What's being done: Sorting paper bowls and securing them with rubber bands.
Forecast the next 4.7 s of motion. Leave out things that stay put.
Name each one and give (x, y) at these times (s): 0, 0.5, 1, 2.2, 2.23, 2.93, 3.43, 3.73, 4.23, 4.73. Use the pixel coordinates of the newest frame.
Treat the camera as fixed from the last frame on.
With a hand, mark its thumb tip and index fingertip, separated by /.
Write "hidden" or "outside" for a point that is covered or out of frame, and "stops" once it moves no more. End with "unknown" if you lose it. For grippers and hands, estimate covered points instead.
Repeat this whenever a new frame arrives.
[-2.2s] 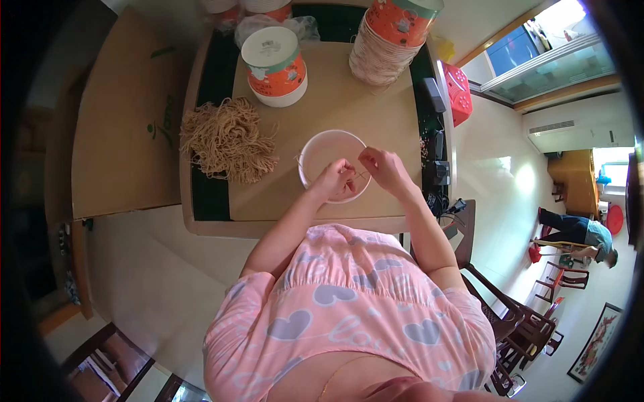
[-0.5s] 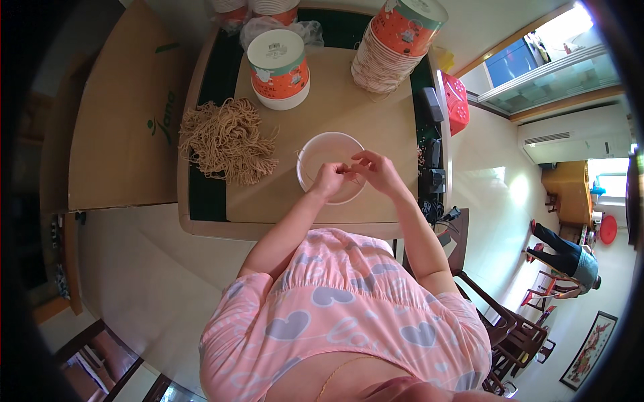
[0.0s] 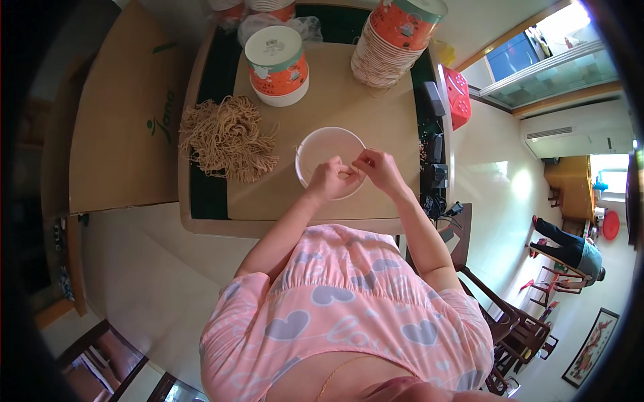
orange and green paper bowl: (330, 161) (333, 152) (317, 159) (315, 159) (315, 159) (315, 159) (321, 159) (322, 160) (321, 166) (317, 177)
piece of tan twine: (354, 168) (357, 168) (351, 167) (348, 167) (348, 167) (341, 171) stops
left hand: (354, 176)/(354, 170) (355, 168)/(354, 170) (346, 162)/(349, 167) (344, 167)/(346, 165) (344, 167)/(345, 165) (332, 171)/(332, 170) stops
right hand: (357, 165)/(360, 165) (358, 168)/(361, 169) (355, 171)/(354, 165) (350, 169)/(354, 168) (350, 169)/(354, 168) (344, 176)/(345, 166) (344, 176)/(345, 173) stops

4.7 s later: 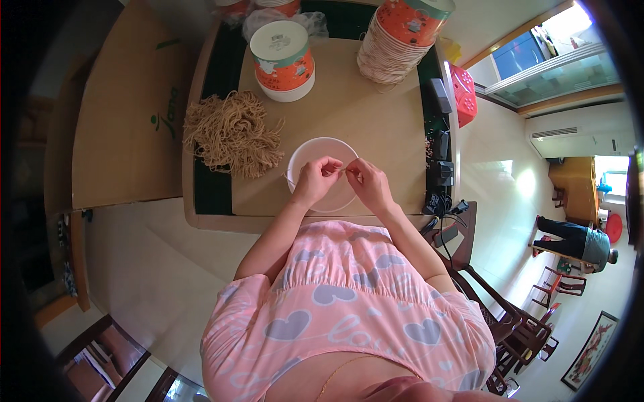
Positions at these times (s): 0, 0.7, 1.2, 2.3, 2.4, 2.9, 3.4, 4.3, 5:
orange and green paper bowl: (323, 173) (322, 173) (321, 173) (322, 171) (322, 172) (323, 170) (332, 190) (345, 198) (432, 3)
piece of tan twine: (344, 169) (340, 171) (341, 171) (342, 171) (349, 170) (356, 177) (360, 177) (306, 202) (463, 34)
left hand: (339, 171)/(339, 168) (337, 172)/(339, 171) (337, 169)/(338, 170) (337, 166)/(337, 170) (339, 167)/(338, 170) (351, 178)/(347, 180) (354, 183)/(351, 186) (313, 169)/(319, 176) outside
right hand: (350, 172)/(352, 169) (346, 174)/(348, 172) (346, 176)/(346, 173) (348, 174)/(350, 170) (349, 173)/(351, 168) (357, 178)/(358, 174) (366, 178)/(368, 175) (365, 166)/(361, 170) (465, 31)/(460, 2)

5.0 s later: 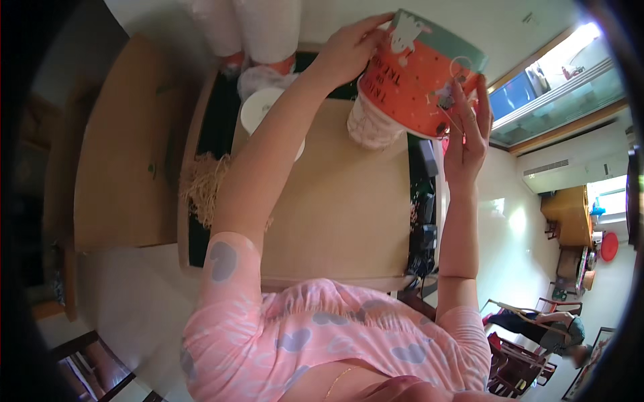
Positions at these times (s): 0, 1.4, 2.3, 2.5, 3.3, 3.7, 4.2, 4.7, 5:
orange and green paper bowl: (423, 75) (406, 77) stops
orange and green paper bowl: (262, 111) (275, 123) (309, 133) (301, 197) (324, 241) (325, 240) (321, 229) stops
orange and green paper bowl: hidden hidden (368, 161) (344, 202) (329, 235) (333, 232) (367, 209) (396, 198) (388, 204)
piece of tan twine: hidden hidden hidden hidden hidden hidden hidden (208, 195) (143, 194)
left hand: (379, 36)/(389, 20) (277, 136)/(274, 132) (245, 131)/(240, 123) (243, 190)/(244, 185) (297, 229)/(291, 227) (298, 223)/(295, 217) (247, 217)/(248, 216) (213, 192)/(209, 190) (134, 195)/(135, 190)
right hand: (452, 116)/(450, 87) (430, 107)/(434, 87) (365, 162)/(370, 146) (366, 182)/(372, 177) (359, 223)/(363, 218) (365, 221)/(369, 215) (407, 203)/(409, 197) (422, 209)/(423, 208) (418, 210)/(420, 203)

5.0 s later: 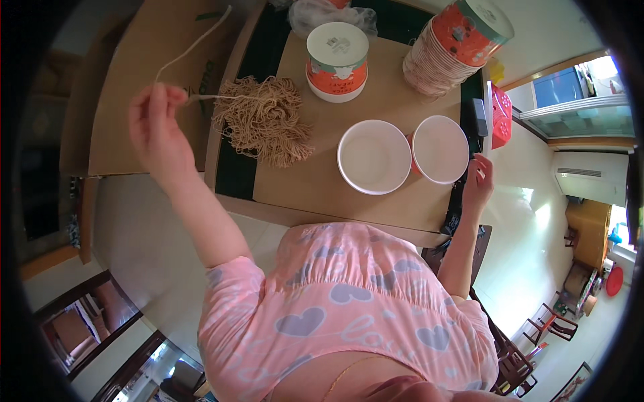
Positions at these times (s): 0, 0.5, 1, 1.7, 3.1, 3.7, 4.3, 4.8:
piece of tan twine: (176, 90) (353, 196) (381, 208) (393, 196) (380, 204) (380, 205) (358, 207) (390, 178)
left hand: (164, 90)/(167, 86) (351, 208)/(349, 205) (362, 216)/(360, 214) (391, 202)/(401, 189) (393, 174)/(392, 172) (394, 179)/(396, 173) (392, 172)/(391, 172) (393, 173)/(389, 174)
right hand: (468, 162)/(471, 156) (373, 186)/(362, 188) (409, 188)/(400, 196) (396, 197)/(391, 204) (406, 183)/(405, 182) (402, 181)/(402, 179) (384, 205)/(381, 196) (396, 181)/(397, 178)

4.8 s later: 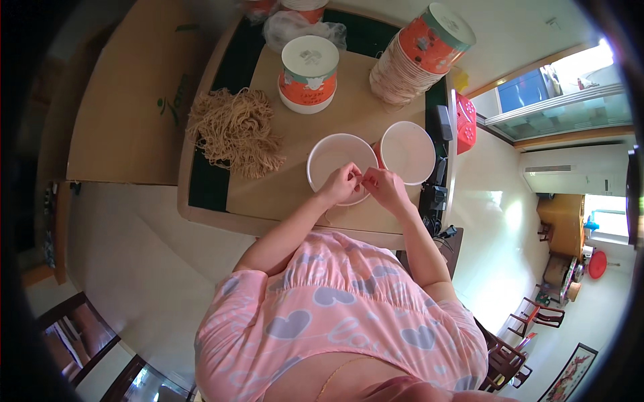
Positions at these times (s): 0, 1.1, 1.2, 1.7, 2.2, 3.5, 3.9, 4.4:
left hand: (363, 178)/(360, 178) (353, 193)/(358, 191) (355, 193)/(356, 190) (350, 191)/(351, 191) (350, 189)/(359, 188) (361, 178)/(362, 184) (361, 179)/(362, 184) (362, 191)/(361, 184)

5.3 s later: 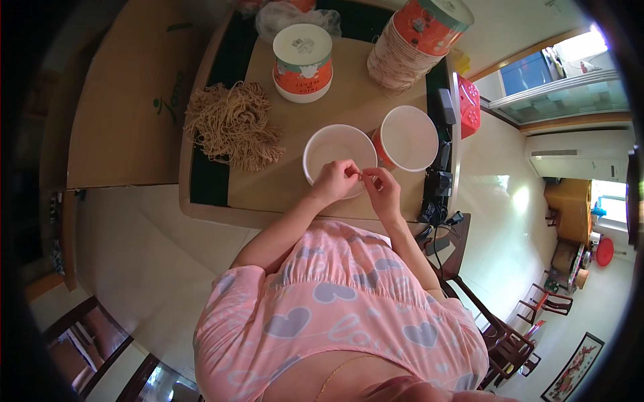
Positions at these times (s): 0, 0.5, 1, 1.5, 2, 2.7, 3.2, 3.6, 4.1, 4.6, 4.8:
piece of tan twine: (361, 177) (349, 184) (350, 185) (345, 183) stops
left hand: (357, 175)/(357, 173) (345, 183)/(344, 181) (343, 183)/(342, 181) (339, 181)/(339, 180) stops
right hand: (365, 179)/(368, 175) (357, 188)/(359, 182) (353, 189)/(353, 178) (353, 186)/(355, 182) stops

